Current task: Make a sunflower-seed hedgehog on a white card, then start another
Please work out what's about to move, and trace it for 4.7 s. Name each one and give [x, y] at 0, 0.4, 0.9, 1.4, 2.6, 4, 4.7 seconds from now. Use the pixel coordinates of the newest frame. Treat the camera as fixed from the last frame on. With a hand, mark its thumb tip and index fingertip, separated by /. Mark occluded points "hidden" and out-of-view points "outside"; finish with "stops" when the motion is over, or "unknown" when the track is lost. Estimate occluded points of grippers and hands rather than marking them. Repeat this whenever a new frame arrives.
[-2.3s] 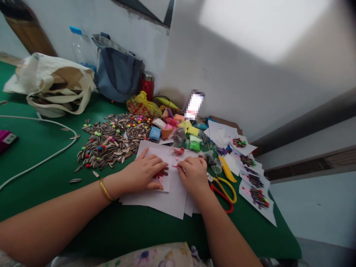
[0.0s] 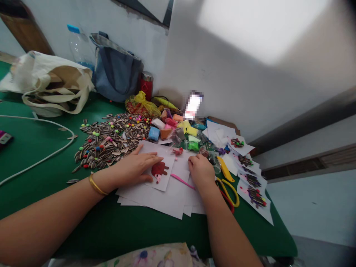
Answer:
small dark pointed tool: [190, 160] [183, 167] [185, 169] [179, 164] [169, 170] [168, 170] [166, 176]
left hand: [152, 177]/[164, 160] [157, 178]/[165, 164] [158, 185]/[168, 167] [161, 191]/[167, 169] [160, 190]/[167, 169] stops
right hand: [190, 161]/[189, 162] [183, 169]/[183, 172] [186, 171]/[186, 172] [180, 166]/[174, 163] [174, 171]/[169, 170] [173, 171]/[168, 171] [173, 177]/[168, 176]

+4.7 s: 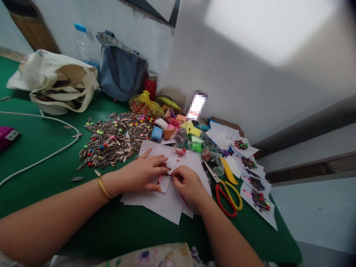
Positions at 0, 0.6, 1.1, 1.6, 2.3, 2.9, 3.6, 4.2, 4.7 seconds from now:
small dark pointed tool: [169, 176] [169, 176] [170, 175] [174, 174] [181, 171] [179, 169] [172, 176] [186, 167] [183, 180]
left hand: [160, 190]/[170, 172] [161, 189]/[168, 177] [161, 190]/[168, 177] [161, 190]/[168, 177] [165, 193]/[171, 175] [167, 179]/[169, 170] [168, 177]/[166, 179] [156, 158]/[154, 156] [158, 185]/[162, 160]
right hand: [176, 177]/[171, 176] [174, 179]/[170, 179] [175, 177]/[171, 176] [178, 175]/[174, 174] [186, 174]/[181, 171] [183, 173]/[179, 169] [173, 178]/[174, 175] [187, 170]/[182, 167] [177, 185]/[180, 183]

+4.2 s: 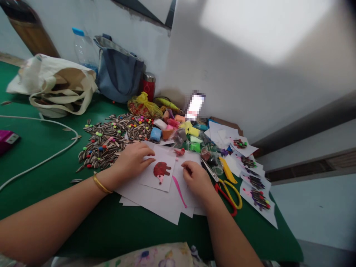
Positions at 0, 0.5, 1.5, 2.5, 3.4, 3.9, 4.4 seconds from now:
white card with brown clay hedgehog: [159, 168] [160, 169] [160, 171] [164, 174] [166, 170] stops
pink sculpting tool: [180, 191] [180, 191] [183, 168] hidden hidden hidden hidden
small dark pointed tool: [185, 167] [182, 180] hidden hidden hidden hidden hidden
small clear bag of red clay: [180, 152] [180, 152] [180, 152] [183, 156] [170, 165] [168, 165] [166, 167]
left hand: [155, 158]/[153, 157] [157, 186]/[161, 160] [150, 187]/[161, 164] [152, 180]/[164, 161] [166, 167]/[166, 164] [166, 169]/[167, 170] [164, 169]/[164, 171]
right hand: [186, 170]/[181, 167] [176, 185]/[180, 183] [183, 165]/[178, 159] [186, 159]/[184, 153] [175, 168]/[172, 163] [173, 170]/[169, 169] [172, 172]/[168, 170]

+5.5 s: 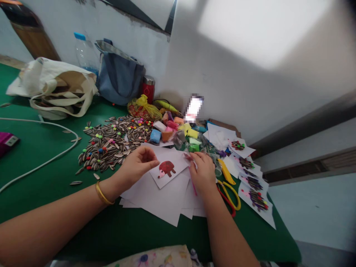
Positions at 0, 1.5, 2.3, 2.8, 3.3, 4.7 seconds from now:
tiny piece of red clay: [159, 162] [161, 164] [167, 175] [167, 176] [166, 175] hidden
left hand: [161, 162]/[155, 157] [162, 163]/[160, 171] [168, 174]/[165, 183] [169, 177]/[169, 180] [168, 176]/[168, 179] [154, 185]/[164, 160]
right hand: [193, 162]/[189, 154] [177, 170]/[172, 167] [165, 177]/[164, 175] [167, 176]/[166, 174] [167, 176]/[166, 175] [191, 161]/[188, 162]

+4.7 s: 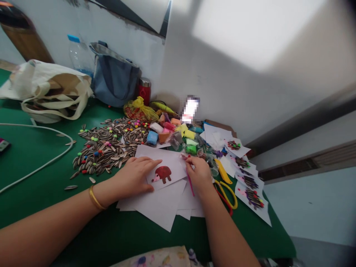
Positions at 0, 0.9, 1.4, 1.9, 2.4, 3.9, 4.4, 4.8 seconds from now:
tiny piece of red clay: hidden [165, 175] [163, 174] [164, 173] [165, 174] [158, 172] stops
left hand: [152, 187]/[162, 162] [168, 175]/[165, 180] [165, 172]/[161, 180] [164, 171]/[162, 176] [166, 176]/[162, 176] [156, 172]/[156, 177] [158, 174]/[159, 177] [158, 175]/[158, 177]
right hand: [189, 163]/[186, 163] [165, 177]/[164, 177] [169, 177]/[167, 180] [171, 174]/[169, 176] [169, 175]/[164, 171] [191, 159]/[191, 163] [198, 153]/[197, 154] [204, 151]/[201, 151]

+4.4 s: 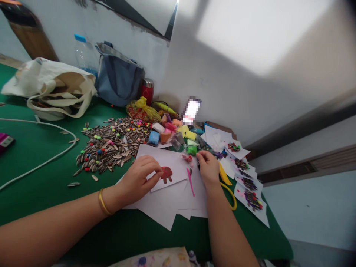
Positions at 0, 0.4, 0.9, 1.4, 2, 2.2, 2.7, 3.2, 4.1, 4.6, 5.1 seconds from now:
white card with brown clay hedgehog: [166, 174] [166, 174] [166, 174] [166, 174] [166, 174] [165, 173] [163, 168] stops
tiny piece of red clay: [162, 173] [162, 173] [162, 173] [162, 172] [169, 170] [176, 167] [167, 178] hidden hidden hidden hidden
left hand: [160, 173]/[161, 176] [160, 174]/[160, 176] [159, 173]/[159, 175] [162, 174]/[164, 176] [163, 173]/[168, 173] [158, 189]/[167, 165] [155, 184]/[163, 159] [155, 182]/[162, 159] stops
right hand: [199, 154]/[197, 155] [205, 152]/[202, 152] [202, 155]/[198, 152] [166, 176]/[162, 168] [172, 171]/[169, 171] [179, 168]/[176, 168] [168, 179]/[166, 179] [165, 195]/[160, 191] [163, 200]/[156, 193] [162, 200]/[157, 191] [161, 203]/[155, 194]

